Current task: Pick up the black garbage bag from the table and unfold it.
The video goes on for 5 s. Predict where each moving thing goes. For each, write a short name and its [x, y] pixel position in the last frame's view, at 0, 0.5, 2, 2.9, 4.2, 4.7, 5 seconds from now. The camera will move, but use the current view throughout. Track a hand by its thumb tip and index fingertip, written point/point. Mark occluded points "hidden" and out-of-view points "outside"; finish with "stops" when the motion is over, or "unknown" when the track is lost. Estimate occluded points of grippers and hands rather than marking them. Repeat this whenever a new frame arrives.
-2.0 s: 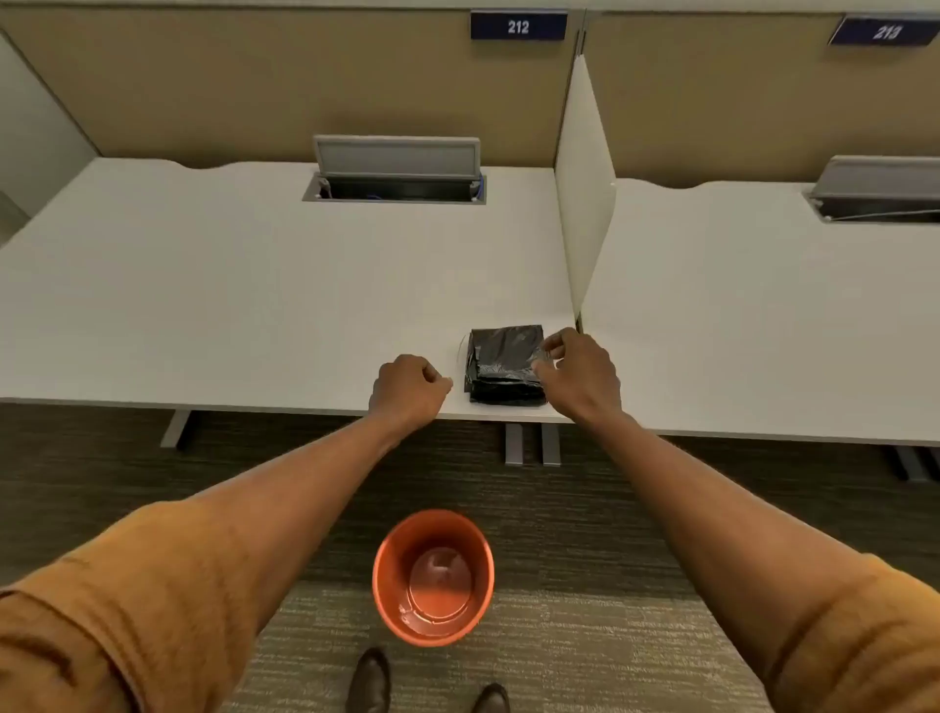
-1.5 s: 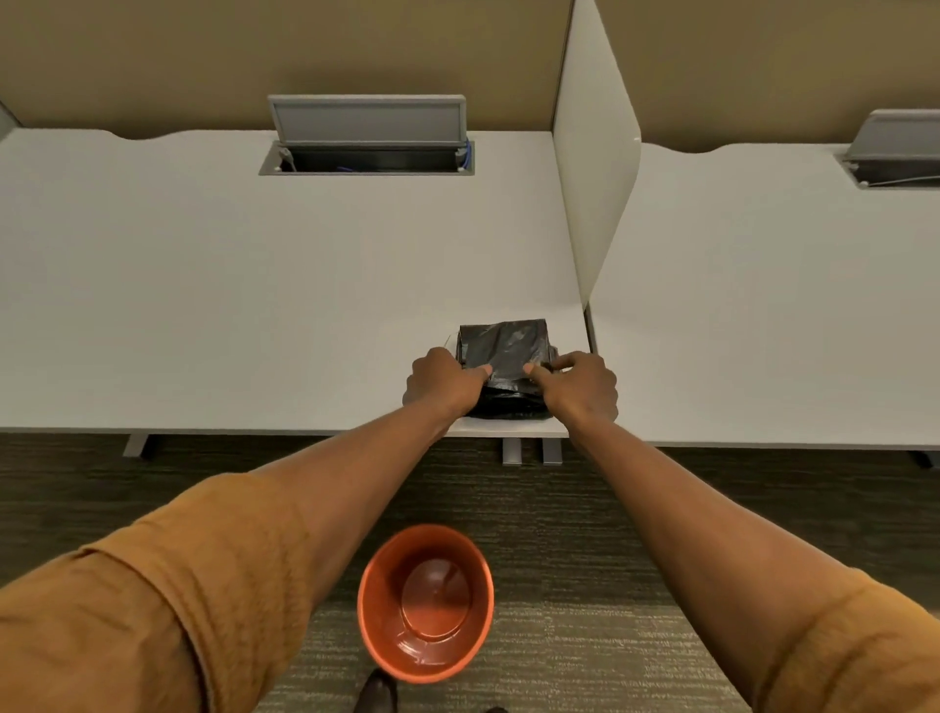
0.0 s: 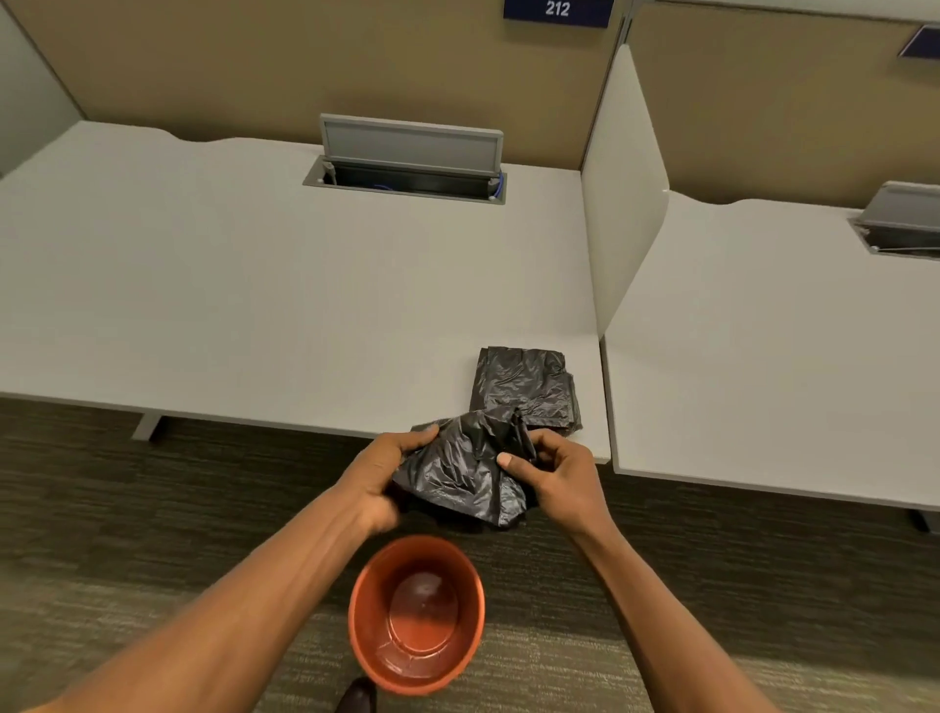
black garbage bag: [466, 466] [417, 549] [316, 566] [335, 617] [315, 648] [318, 613] [268, 575]
left hand: [450, 438]/[458, 442] [368, 511]/[423, 526] [223, 580]/[207, 573] [284, 646]/[263, 667] [182, 601]/[213, 604] [190, 558]/[215, 594] [82, 597]/[162, 568]
right hand: [502, 461]/[507, 446] [477, 501]/[488, 498] [380, 549]/[364, 559] [372, 578]/[367, 581] [452, 590]/[426, 612] [451, 567]/[435, 599] [436, 556]/[428, 544]

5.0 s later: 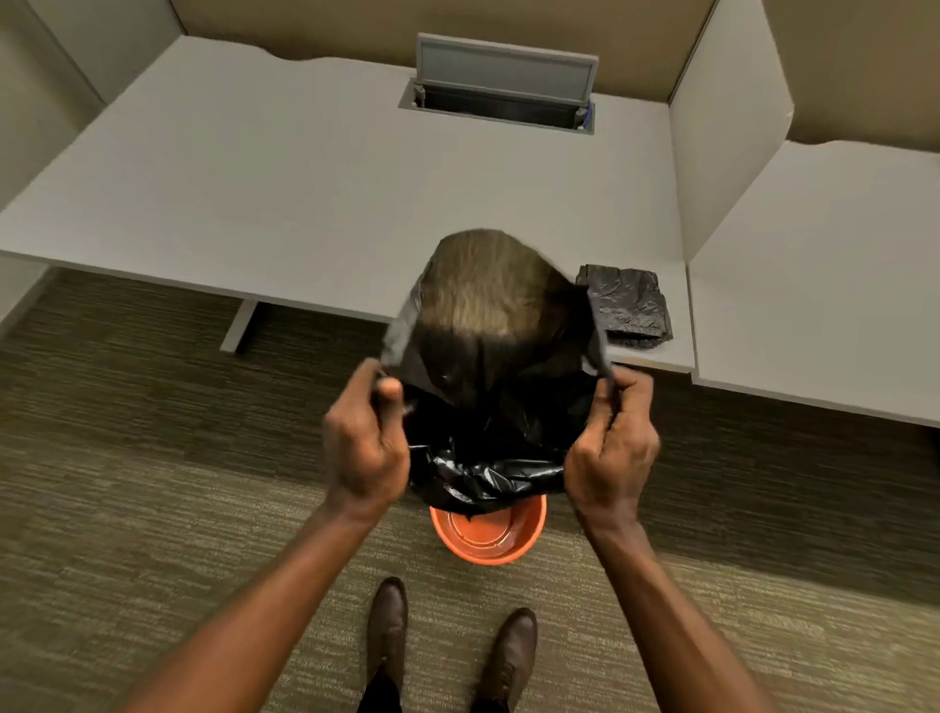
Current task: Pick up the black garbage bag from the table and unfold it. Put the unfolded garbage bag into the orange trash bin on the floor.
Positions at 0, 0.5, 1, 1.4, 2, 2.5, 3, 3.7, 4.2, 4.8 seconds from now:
black garbage bag: [492, 385] [472, 488] [469, 370] [464, 482] [490, 482] [487, 502] [491, 528] [480, 538] [486, 539] [488, 510]
left hand: [384, 377]/[401, 382] [332, 443]/[355, 467] [321, 294]/[336, 311] [332, 453]/[343, 463] [382, 434]/[389, 469] [404, 461]/[414, 496] [419, 492]/[426, 517] [402, 500]/[411, 524] [408, 497]/[417, 526] [429, 466]/[428, 479]
right hand: [606, 388]/[598, 381] [608, 476]/[595, 493] [625, 368]/[613, 368] [589, 490]/[589, 491] [596, 471]/[585, 506] [562, 490]/[558, 533] [555, 528]/[543, 537] [548, 548]/[538, 565] [556, 553]/[552, 564] [553, 507]/[548, 507]

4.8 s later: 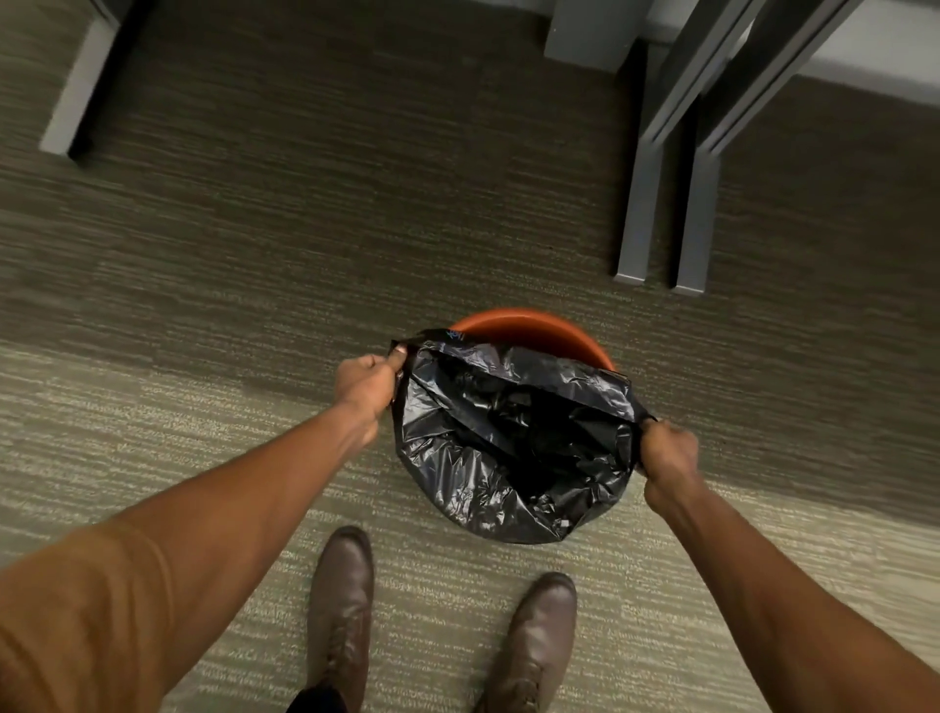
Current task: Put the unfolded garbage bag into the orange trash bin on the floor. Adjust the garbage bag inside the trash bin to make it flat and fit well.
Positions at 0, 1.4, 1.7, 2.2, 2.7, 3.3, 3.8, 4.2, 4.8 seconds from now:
left hand: [403, 352]/[400, 376] [440, 316]/[430, 328] [438, 314]/[433, 325] [403, 318]/[399, 353] [427, 394]/[409, 392] [436, 440]/[405, 448] [440, 441]/[430, 452] [458, 481]/[454, 519] [499, 491]/[469, 428]
right hand: [638, 432]/[630, 432] [606, 327]/[607, 333] [592, 335]/[591, 345] [618, 375]/[612, 383] [584, 406]/[606, 406] [587, 441]/[615, 450] [585, 456]/[594, 460] [571, 494]/[595, 507] [552, 480]/[565, 442]

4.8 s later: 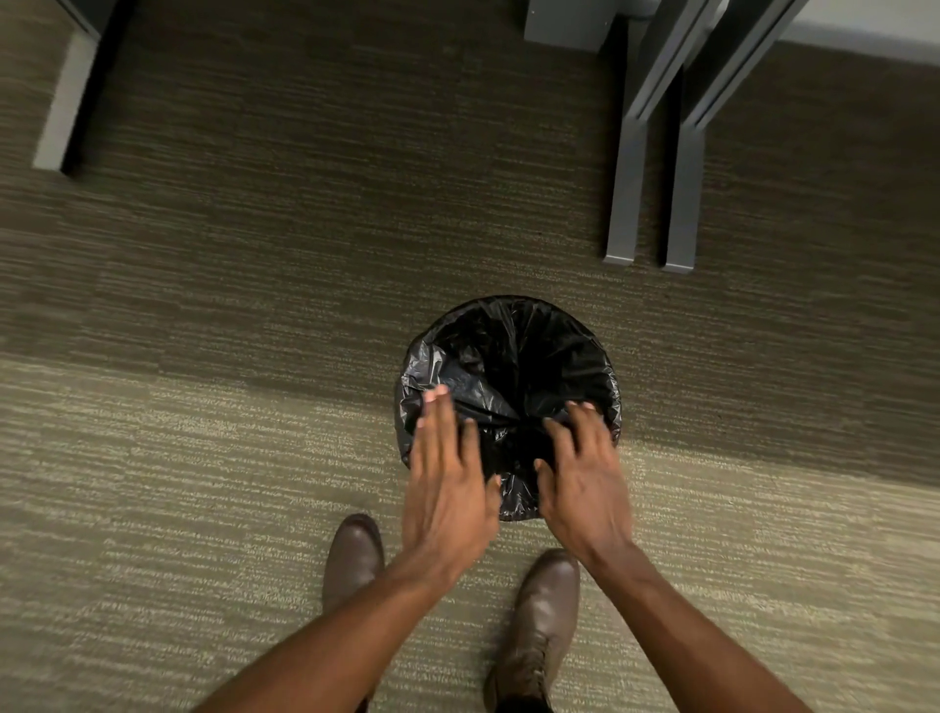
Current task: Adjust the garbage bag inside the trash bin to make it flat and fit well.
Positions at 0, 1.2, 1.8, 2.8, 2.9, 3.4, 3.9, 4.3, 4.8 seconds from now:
left hand: [493, 473]/[462, 414] [582, 524]/[524, 475] [507, 442]/[485, 403] [427, 389]/[405, 404] [429, 392]/[401, 406] [427, 383]/[413, 398] [451, 469]/[436, 479] [451, 464]/[443, 461] [493, 503]/[480, 499]
right hand: [544, 459]/[555, 423] [498, 397]/[483, 357] [511, 408]/[514, 383] [582, 367]/[600, 374] [582, 377]/[595, 383] [616, 374]/[608, 383] [560, 465]/[559, 460] [566, 462]/[565, 449] [517, 498]/[523, 487]

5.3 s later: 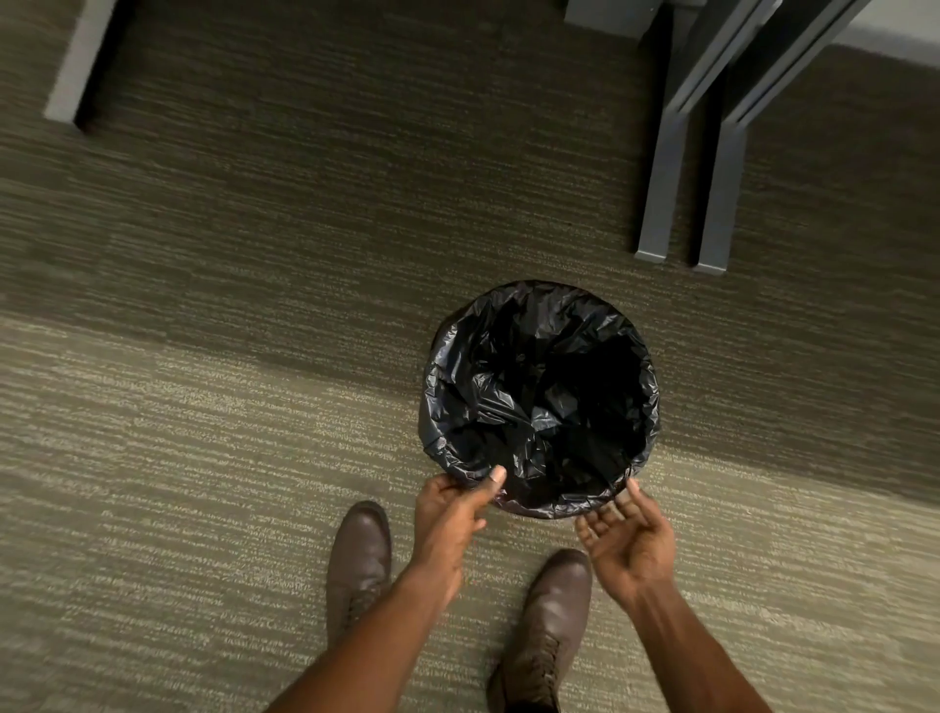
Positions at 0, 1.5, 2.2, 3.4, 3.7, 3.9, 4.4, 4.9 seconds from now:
left hand: [498, 478]/[471, 482] [495, 296]/[476, 303] [496, 293]/[465, 321] [457, 341]/[437, 376] [456, 335]/[433, 378] [448, 330]/[432, 379] [441, 405]/[423, 420] [453, 426]/[440, 431]
right hand: [620, 486]/[618, 498] [546, 267]/[573, 301] [547, 256]/[571, 284] [607, 278]/[628, 322] [624, 301]/[636, 360] [630, 296]/[633, 367] [659, 401]/[655, 409] [634, 431]/[637, 422]

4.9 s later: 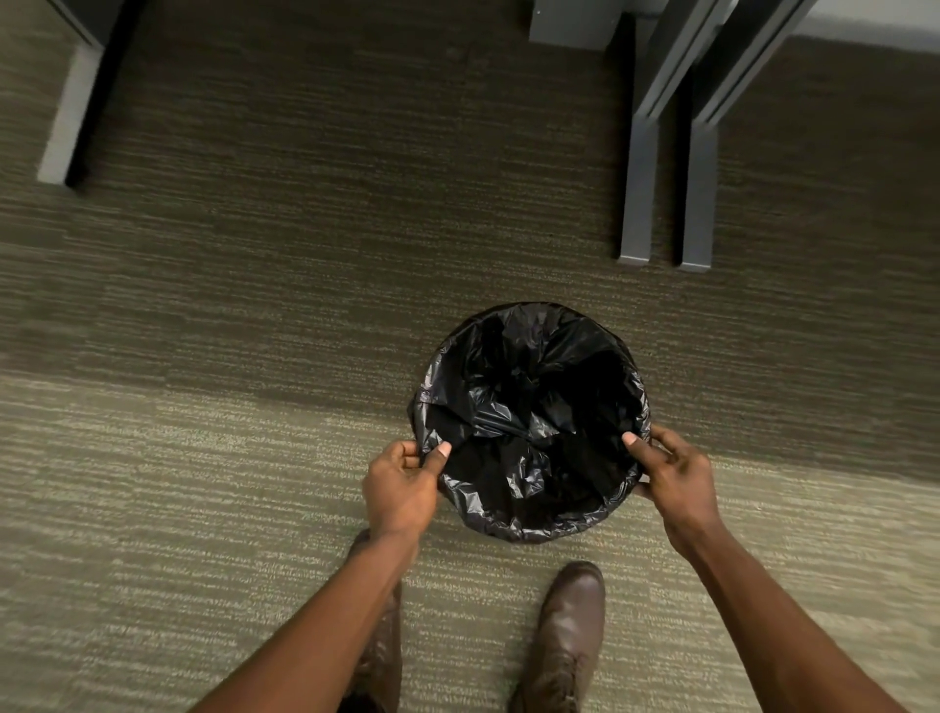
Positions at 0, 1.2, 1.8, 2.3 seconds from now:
black garbage bag: [530, 420] [578, 246] [597, 225] [598, 223]
orange trash bin: [530, 422] [578, 251] [597, 231] [597, 230]
left hand: [444, 449]/[432, 456] [489, 248]/[473, 277] [517, 222]/[500, 242] [524, 205]/[507, 243]
right hand: [625, 439]/[629, 430] [665, 278]/[667, 274] [672, 254]/[674, 256] [677, 245]/[674, 257]

